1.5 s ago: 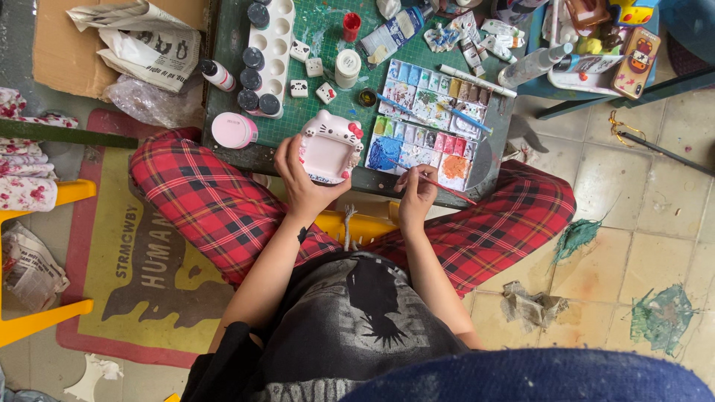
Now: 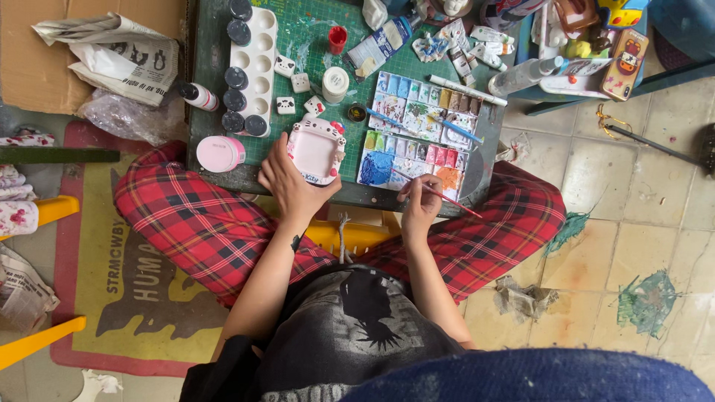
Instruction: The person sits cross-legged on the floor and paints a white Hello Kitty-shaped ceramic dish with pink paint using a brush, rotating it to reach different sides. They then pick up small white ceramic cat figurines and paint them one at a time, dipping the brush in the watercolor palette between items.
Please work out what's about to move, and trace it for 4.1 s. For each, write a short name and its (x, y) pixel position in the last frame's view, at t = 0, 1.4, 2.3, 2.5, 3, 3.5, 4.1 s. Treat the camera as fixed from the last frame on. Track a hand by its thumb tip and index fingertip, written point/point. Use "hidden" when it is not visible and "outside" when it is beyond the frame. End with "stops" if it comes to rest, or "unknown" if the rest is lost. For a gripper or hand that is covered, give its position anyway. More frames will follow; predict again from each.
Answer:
pink and white Hello Kitty ceramic dish: (315, 151) (314, 152) (314, 152) (314, 152) (314, 154) (308, 166) (307, 153)
red-handled paintbrush: (439, 195) (470, 188) (494, 186) (467, 191) (497, 200) (479, 195) (482, 194)
left hand: (336, 176)/(283, 135) (276, 151)/(276, 133) (262, 125)/(266, 110) (256, 133)/(265, 113) (340, 179)/(288, 129) (327, 186)/(278, 143) (329, 171)/(277, 127)
right hand: (418, 177)/(418, 180) (452, 173)/(452, 170) (491, 181)/(496, 181) (454, 182)/(456, 182) (491, 188)/(490, 188) (466, 183)/(468, 181) (468, 181)/(467, 181)

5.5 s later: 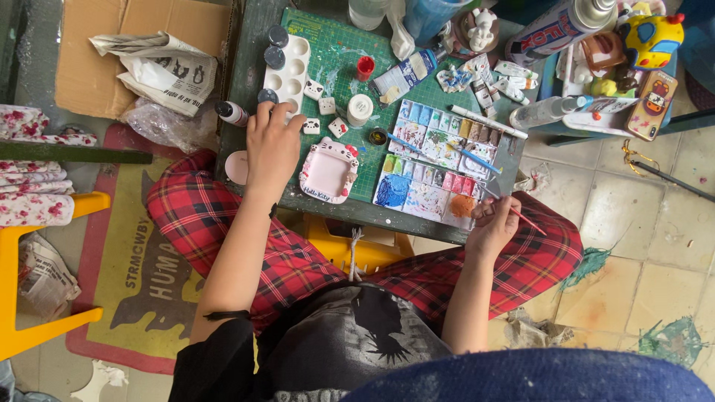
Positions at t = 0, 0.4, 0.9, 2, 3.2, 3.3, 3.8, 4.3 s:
red-handled paintbrush: (513, 210) (510, 206) (521, 223) (512, 192) (540, 7) (526, 14) (508, 106) (449, 75)
small square white ceramic cat figurine: (327, 105) (327, 105) (327, 105) (301, 110) (300, 141) (287, 135) (278, 131) (287, 132)
left hand: (295, 132)/(301, 120) (295, 130)/(299, 120) (326, 111)/(322, 98) (300, 123)/(287, 105) (306, 152)/(293, 132) (295, 144)/(280, 124) (285, 142)/(270, 121) (292, 144)/(279, 123)
right hand: (510, 200)/(504, 201) (506, 195)/(500, 197) (516, 214)/(515, 212) (504, 177)/(499, 175) (517, 4)/(528, 1) (518, 9)/(528, 4) (505, 90)/(504, 97) (436, 61)/(443, 62)

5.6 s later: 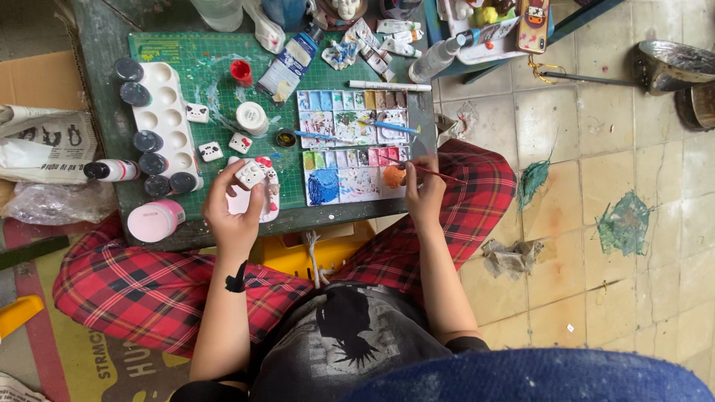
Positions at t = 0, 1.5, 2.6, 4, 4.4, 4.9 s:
red-handled paintbrush: (420, 169) (426, 170) (400, 218) (426, 249) (424, 254) (442, 231)
small square white ceramic cat figurine: (251, 174) (299, 190) (329, 219) (336, 236) (336, 237) (329, 235)
left hand: (258, 184)/(242, 164) (305, 202)/(292, 183) (339, 228)/(314, 218) (349, 242)/(319, 240) (349, 243)/(319, 241) (342, 244)/(313, 236)
right hand: (409, 163)/(413, 164) (406, 160)/(408, 159) (371, 213)/(372, 208) (369, 239)/(372, 234) (368, 242)/(370, 236) (404, 226)/(402, 222)

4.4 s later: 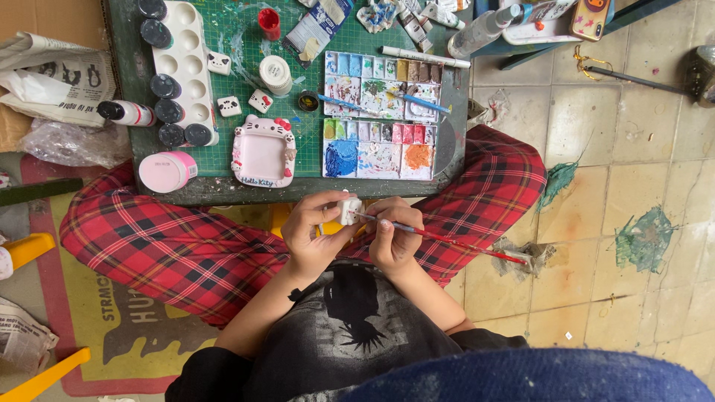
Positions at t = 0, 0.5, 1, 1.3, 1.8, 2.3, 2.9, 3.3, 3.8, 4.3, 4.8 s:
red-handled paintbrush: (442, 239) (465, 218) (457, 152) (447, 152) (444, 154) (443, 153) (439, 212) (455, 217) (457, 220) (456, 223) (456, 250)
small square white ceramic cat figurine: (351, 211) (343, 208) (316, 184) (313, 187) (311, 188) (314, 190) (353, 208) (359, 218) stops
left hand: (363, 219)/(332, 213) (356, 219)/(327, 207) (309, 196)/(306, 178) (302, 194)/(303, 176) (302, 195)/(302, 179) (304, 195)/(306, 179) (343, 218)/(349, 191) (350, 228)/(355, 200) (351, 233)/(357, 203) stops
right hand: (384, 219)/(387, 214) (424, 207)/(423, 203) (430, 139)/(427, 139) (421, 137)/(425, 137) (421, 138)/(424, 137) (422, 140)/(424, 140) (415, 208)/(407, 207) (412, 214)/(405, 212) (414, 215)/(408, 212) (411, 217)/(406, 214) (412, 236)/(409, 224)

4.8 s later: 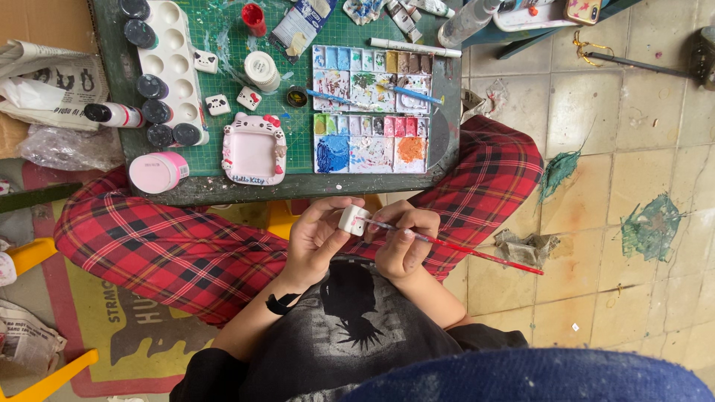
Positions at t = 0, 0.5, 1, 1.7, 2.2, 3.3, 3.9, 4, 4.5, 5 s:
red-handled paintbrush: (451, 246) (450, 250) (451, 251) (450, 237) (450, 243) (453, 238) (455, 223) stops

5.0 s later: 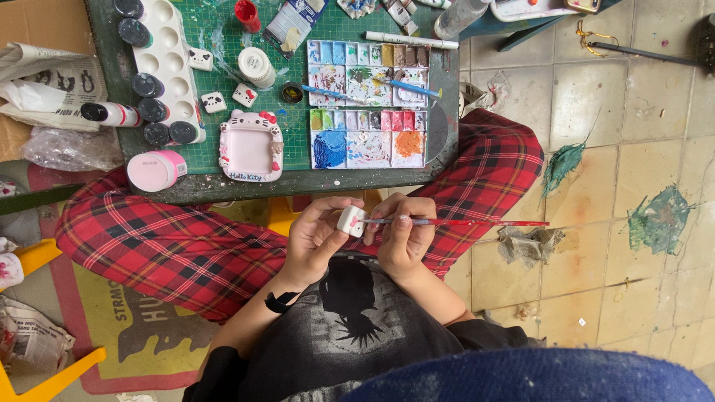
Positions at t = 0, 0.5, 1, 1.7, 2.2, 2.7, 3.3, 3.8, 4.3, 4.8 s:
red-handled paintbrush: (454, 222) (455, 218) (456, 230) (456, 236) (456, 236) (454, 243) (454, 241) (471, 227) (462, 177) (464, 184)
small square white ceramic cat figurine: (352, 221) (355, 221) (353, 221) (353, 221) (353, 222) (353, 224) (352, 224) (347, 229) (352, 233) (351, 236)
left hand: (346, 232)/(348, 202) (349, 233)/(349, 202) (347, 235)/(350, 203) (347, 235)/(349, 203) (346, 235)/(348, 203) (347, 236)/(347, 205) (344, 235)/(347, 204) (327, 231)/(351, 210) (339, 248)/(366, 229) (341, 251)/(362, 226)
right hand: (402, 217)/(400, 212) (413, 214)/(408, 208) (409, 224)/(405, 215) (407, 226)/(404, 217) (407, 230)/(403, 220) (405, 236)/(400, 224) (405, 234)/(400, 224) (421, 224)/(417, 215) (410, 201)/(401, 203) (409, 207)/(399, 206)

